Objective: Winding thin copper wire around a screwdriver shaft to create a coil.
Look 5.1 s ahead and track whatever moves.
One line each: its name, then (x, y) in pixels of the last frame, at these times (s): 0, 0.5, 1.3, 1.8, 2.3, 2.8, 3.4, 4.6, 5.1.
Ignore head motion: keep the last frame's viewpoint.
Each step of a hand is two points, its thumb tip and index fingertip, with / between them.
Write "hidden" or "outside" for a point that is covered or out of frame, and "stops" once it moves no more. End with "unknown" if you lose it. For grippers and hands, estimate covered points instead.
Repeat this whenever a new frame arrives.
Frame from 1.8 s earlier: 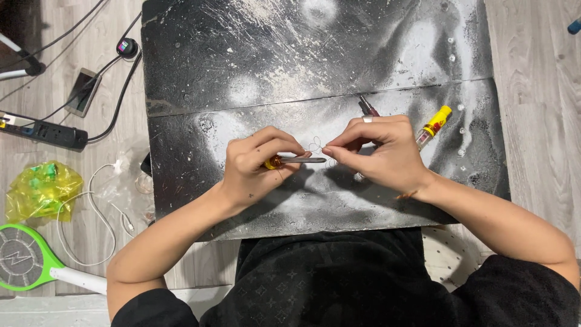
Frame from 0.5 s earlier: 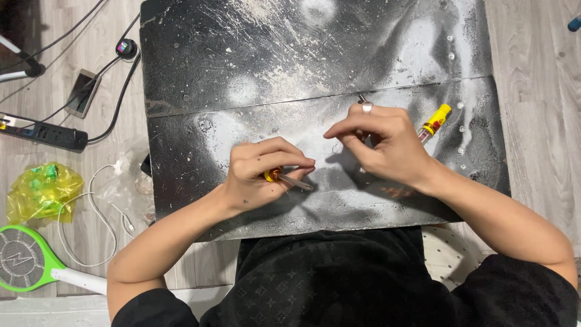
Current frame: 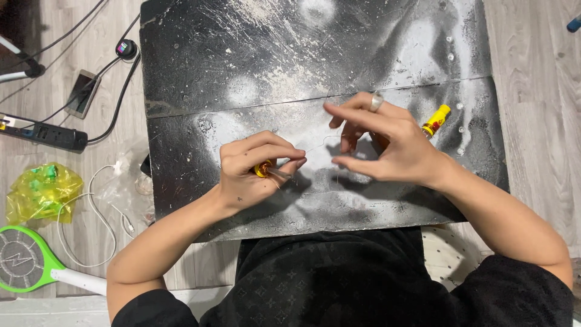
yellow and red screwdriver: (265, 169) (264, 174) (258, 162) (275, 180) (278, 184) (284, 174) (240, 138) (206, 114) (182, 110)
thin copper wire: (329, 144) (331, 133) (333, 119) (324, 118) (328, 124) (321, 115) (319, 131) hidden hidden
left hand: (300, 155)/(303, 154) (299, 161)/(304, 161) (287, 158)/(292, 136) (306, 164)/(312, 157) (312, 170)/(318, 163) (309, 171)/(306, 171) (266, 113)/(271, 109) (239, 97)/(243, 87) (269, 102)/(270, 95)
right hand: (335, 152)/(327, 107) (341, 128)/(345, 70) (350, 121)/(352, 110) (333, 125)/(332, 117) (343, 104)/(338, 109) (339, 119)/(337, 120) (349, 135)/(349, 139) (438, 187)/(438, 191) unknown

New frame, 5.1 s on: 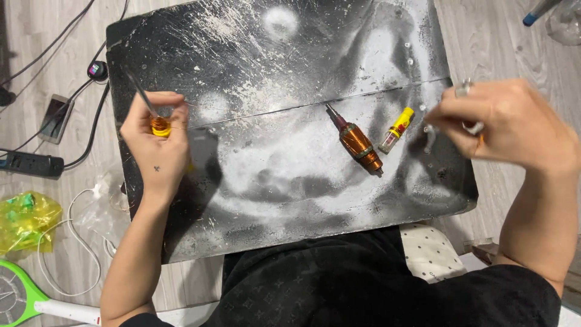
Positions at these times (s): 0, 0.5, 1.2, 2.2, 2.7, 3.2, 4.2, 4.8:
yellow and red screwdriver: (160, 124) (232, 118) (230, 130) (259, 131) (262, 130) (292, 177) (296, 174) (293, 165)
thin copper wire: hidden hidden hidden (274, 141) (283, 137) (291, 133) (288, 147) hidden
left hand: (247, 112)/(247, 104) (262, 116)/(261, 111) (234, 136)/(255, 126) (262, 134)/(273, 115) (264, 133)/(268, 113) (293, 186)/(288, 130) (307, 182)/(288, 176) (295, 170)/(299, 146)

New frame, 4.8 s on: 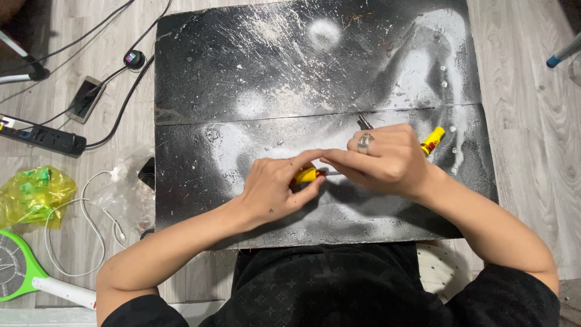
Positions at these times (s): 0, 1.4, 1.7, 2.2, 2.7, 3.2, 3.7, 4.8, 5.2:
yellow and red screwdriver: (316, 174) (319, 193) (312, 176) (296, 146) (292, 160) (313, 179) (298, 149) (311, 183) (299, 147)
left hand: (318, 178)/(324, 156) (319, 202)/(310, 160) (315, 181)/(314, 172) (300, 147)/(301, 141) (302, 161)/(302, 155) (313, 184)/(310, 158) (301, 149)/(305, 141) (314, 188)/(319, 171) (303, 149)/(301, 141)
right hand: (334, 152)/(334, 158) (321, 162)/(316, 162) (325, 162)/(328, 165) (331, 158)/(332, 160) (324, 174)/(318, 169) (327, 159)/(327, 163) (329, 161)/(319, 160) (325, 166)/(321, 168) (319, 170)/(317, 170)

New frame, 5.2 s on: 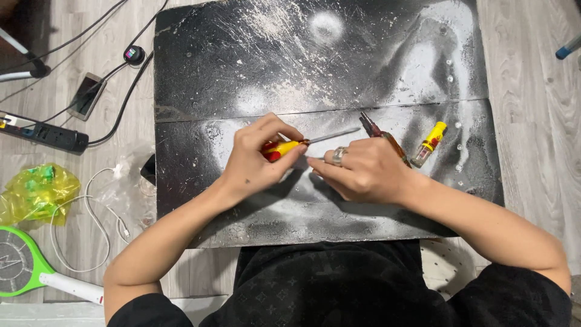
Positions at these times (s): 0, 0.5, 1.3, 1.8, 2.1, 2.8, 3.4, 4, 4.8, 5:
yellow and red screwdriver: (299, 144) (312, 176) (307, 163) (307, 149) (317, 175) (310, 146) (305, 143) (294, 125) (304, 144) (298, 142)
thin copper wire: (306, 153) (317, 157) (314, 157) (311, 157) (318, 153) hidden hidden (307, 134) (308, 138) (309, 140)
left hand: (303, 145)/(301, 137) (312, 180)/(314, 166) (305, 169)/(306, 159) (306, 156)/(306, 141) (313, 181)/(321, 160) (308, 152)/(300, 115) (304, 147)/(313, 122) (296, 130)/(295, 114) (304, 147)/(312, 133) (305, 146)/(310, 136)
right hand: (319, 167)/(317, 166) (325, 150)/(326, 149) (326, 154)/(324, 154) (330, 159)/(325, 157) (329, 148)/(323, 148) (334, 150)/(329, 152) (326, 144)/(328, 147) (327, 136)/(321, 134) (331, 130)/(335, 137) (327, 138)/(330, 142)

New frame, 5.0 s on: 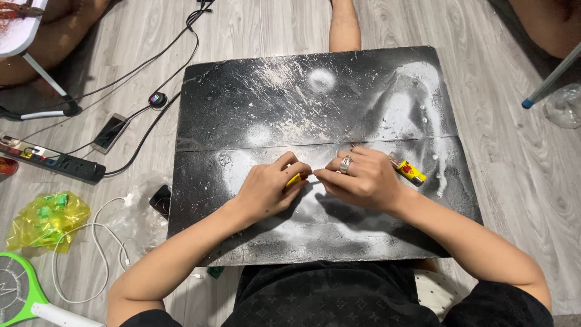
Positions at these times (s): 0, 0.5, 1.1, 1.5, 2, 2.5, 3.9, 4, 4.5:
yellow and red screwdriver: (298, 177) (295, 167) (296, 186) (291, 167) (308, 200) (296, 172) (287, 159) (287, 162) (288, 164)
thin copper wire: (307, 174) (308, 177) (320, 167) (303, 186) (314, 176) (311, 179) (308, 165) stops
left hand: (304, 181)/(308, 172) (302, 168)/(302, 159) (305, 185)/(307, 184) (302, 170)/(299, 162) (310, 206)/(310, 177) (304, 174)/(306, 169) (289, 160)/(299, 159) (296, 163)/(300, 160) (305, 169)/(303, 162)
right hand: (322, 172)/(326, 176) (319, 181)/(321, 183) (338, 154)/(333, 155) (314, 200)/(311, 200) (321, 175)/(322, 175) (322, 185)/(326, 189) (325, 171)/(320, 172) (326, 170)/(321, 169) (323, 166)/(319, 166)

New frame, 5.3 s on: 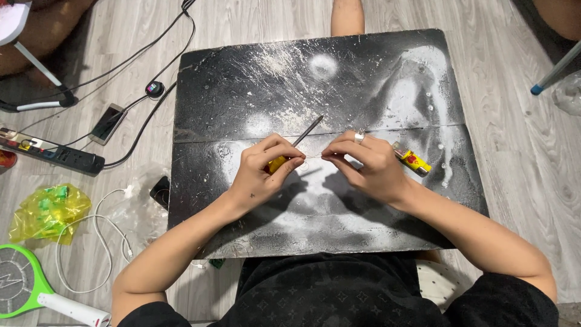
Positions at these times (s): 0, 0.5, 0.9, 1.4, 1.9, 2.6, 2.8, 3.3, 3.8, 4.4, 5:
yellow and red screwdriver: (285, 155) (288, 159) (288, 159) (288, 161) (295, 164) (291, 159) (290, 159) (291, 159) (295, 163) stops
thin copper wire: (312, 157) (313, 160) (314, 157) (307, 165) (312, 163) (310, 152) (307, 150) (306, 155) (308, 165) (312, 165) (307, 172)
left hand: (302, 157)/(303, 157) (308, 166)/(306, 162) (309, 168)/(306, 158) (302, 163)/(306, 161) (304, 166)/(315, 158) (302, 158)/(310, 140) (300, 158)/(309, 140) (302, 157)/(310, 153) (304, 163)/(311, 164) (305, 163)/(312, 163) (304, 168)/(313, 166)
right hand: (328, 152)/(327, 155) (326, 159)/(323, 159) (332, 155)/(323, 155) (316, 178)/(310, 166) (316, 165)/(324, 161) (320, 153)/(325, 158) (320, 158)/(325, 165) (322, 168)/(329, 175) (318, 167)/(312, 174) (317, 163)/(312, 157) (321, 174)/(317, 181)

